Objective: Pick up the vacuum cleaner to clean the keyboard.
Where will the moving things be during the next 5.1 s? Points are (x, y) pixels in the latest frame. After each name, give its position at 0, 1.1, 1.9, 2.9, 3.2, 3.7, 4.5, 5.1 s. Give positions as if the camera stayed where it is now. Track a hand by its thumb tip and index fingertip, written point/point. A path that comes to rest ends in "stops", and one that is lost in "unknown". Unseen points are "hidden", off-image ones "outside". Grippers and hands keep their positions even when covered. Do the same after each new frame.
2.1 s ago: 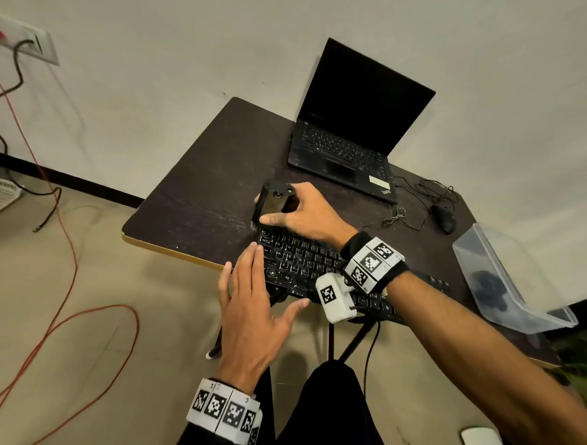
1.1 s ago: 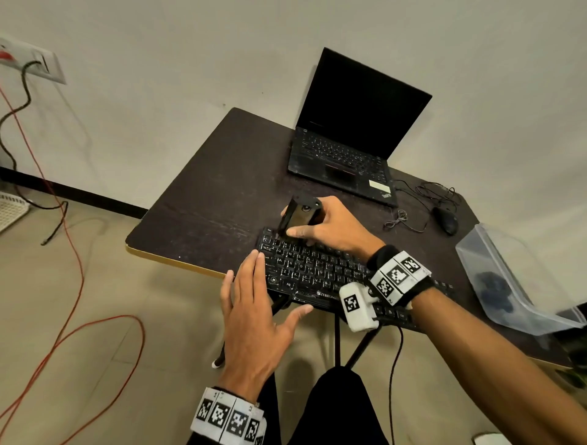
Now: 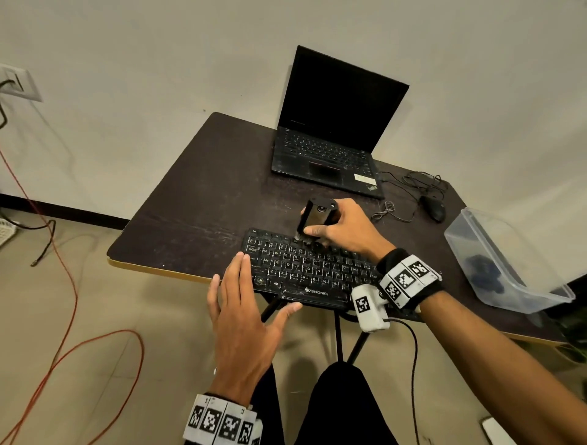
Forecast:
small black handheld vacuum with brush tip: (317, 218) (331, 223) (348, 226) (360, 234) (373, 232) (378, 235) (390, 234) (401, 243)
right hand: (305, 232)/(307, 220) (322, 237)/(319, 224) (336, 237)/(335, 224) (350, 246)/(349, 231) (360, 245)/(362, 233) (365, 248)/(365, 233) (378, 247)/(377, 234) (389, 256)/(387, 241)

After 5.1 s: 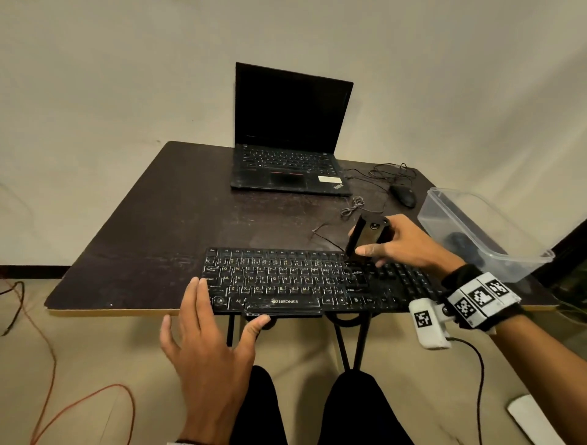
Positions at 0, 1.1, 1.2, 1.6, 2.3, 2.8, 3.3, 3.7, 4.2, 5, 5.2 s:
small black handheld vacuum with brush tip: (368, 234) (362, 245) (360, 239) (350, 246) (349, 239) (338, 240) (332, 242) (332, 233) (325, 229) (310, 237) (307, 234)
right hand: (358, 249)/(354, 235) (350, 260)/(346, 245) (352, 255)/(348, 241) (342, 260)/(337, 247) (339, 258)/(332, 245) (329, 257)/(322, 242) (326, 259)/(319, 246) (322, 250)/(316, 236) (314, 245)/(314, 231) (303, 253)/(295, 239) (300, 251)/(292, 236)

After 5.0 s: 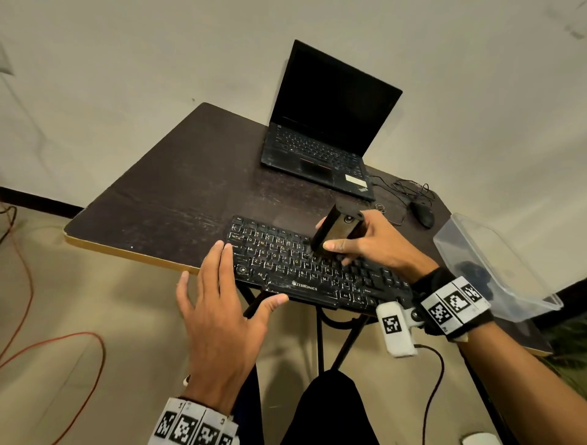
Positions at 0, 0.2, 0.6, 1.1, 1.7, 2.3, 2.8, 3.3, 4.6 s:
small black handheld vacuum with brush tip: (338, 228) (337, 224) (332, 222) (327, 220) (314, 216) (304, 219) (294, 214) (290, 213) (266, 208)
right hand: (329, 242)/(323, 227) (326, 240)/(321, 224) (319, 237)/(315, 222) (316, 235)/(311, 219) (299, 231)/(299, 216) (293, 233)/(290, 217) (285, 230)/(281, 215) (280, 228)/(276, 212) (256, 224)/(252, 207)

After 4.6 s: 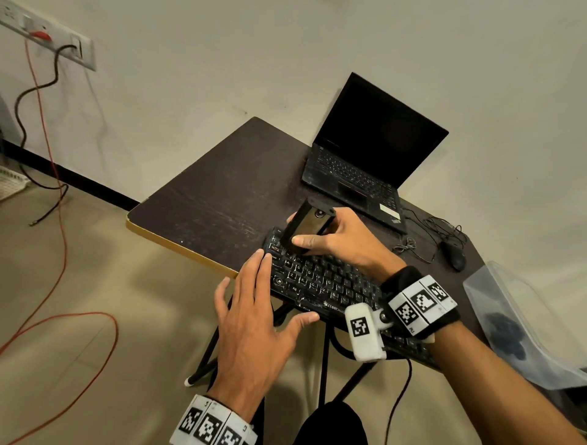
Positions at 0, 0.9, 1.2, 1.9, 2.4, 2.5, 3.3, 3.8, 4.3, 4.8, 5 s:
small black handheld vacuum with brush tip: (308, 225) (293, 213) (293, 215) (300, 215) (300, 220) (298, 229) (318, 236) (321, 237) (325, 242) (334, 249) (347, 243)
left hand: (319, 312)/(270, 259) (321, 312)/(259, 258) stops
right hand: (296, 238)/(294, 221) (280, 228)/(282, 214) (282, 231)/(281, 215) (281, 232)/(283, 216) (282, 236)/(283, 220) (286, 244)/(284, 226) (306, 251)/(304, 235) (305, 252)/(305, 235) (312, 258)/(310, 240) (321, 262)/(317, 245) (331, 255)/(331, 240)

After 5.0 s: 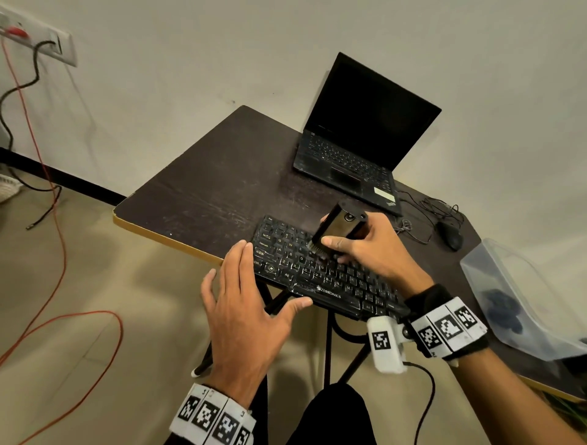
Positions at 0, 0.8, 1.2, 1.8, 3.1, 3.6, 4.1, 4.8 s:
small black handheld vacuum with brush tip: (339, 228) (349, 235) (354, 250) (364, 251) (395, 251) (397, 252) (397, 255) (405, 255)
right hand: (324, 241)/(324, 225) (335, 249)/(333, 232) (340, 263)/(335, 244) (350, 264)/(346, 247) (378, 263)/(377, 248) (382, 264)/(382, 254) (381, 267)/(380, 253) (387, 264)/(390, 252)

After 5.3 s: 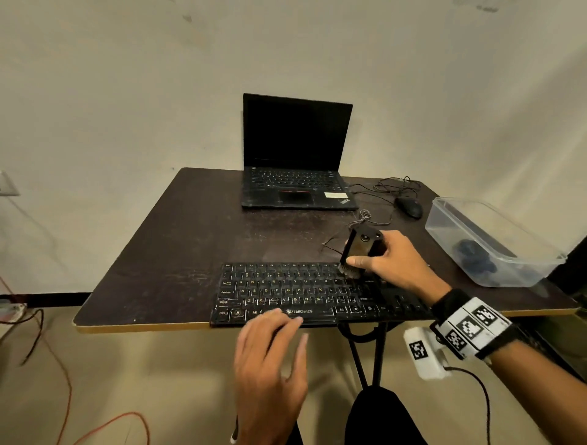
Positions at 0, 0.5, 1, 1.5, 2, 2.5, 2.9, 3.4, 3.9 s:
small black handheld vacuum with brush tip: (360, 247) (367, 253) (367, 257) (365, 252) (375, 253) (377, 248) (384, 264) (376, 272) (373, 261)
left hand: (302, 337)/(296, 322) (319, 349)/(312, 328) stops
right hand: (346, 261)/(350, 250) (354, 269)/(355, 258) (358, 271)/(357, 260) (358, 270)/(356, 258) (368, 269)/(368, 258) (369, 263)/(372, 251) (375, 281)/(373, 266) (363, 288)/(367, 277) (354, 271)/(364, 272)

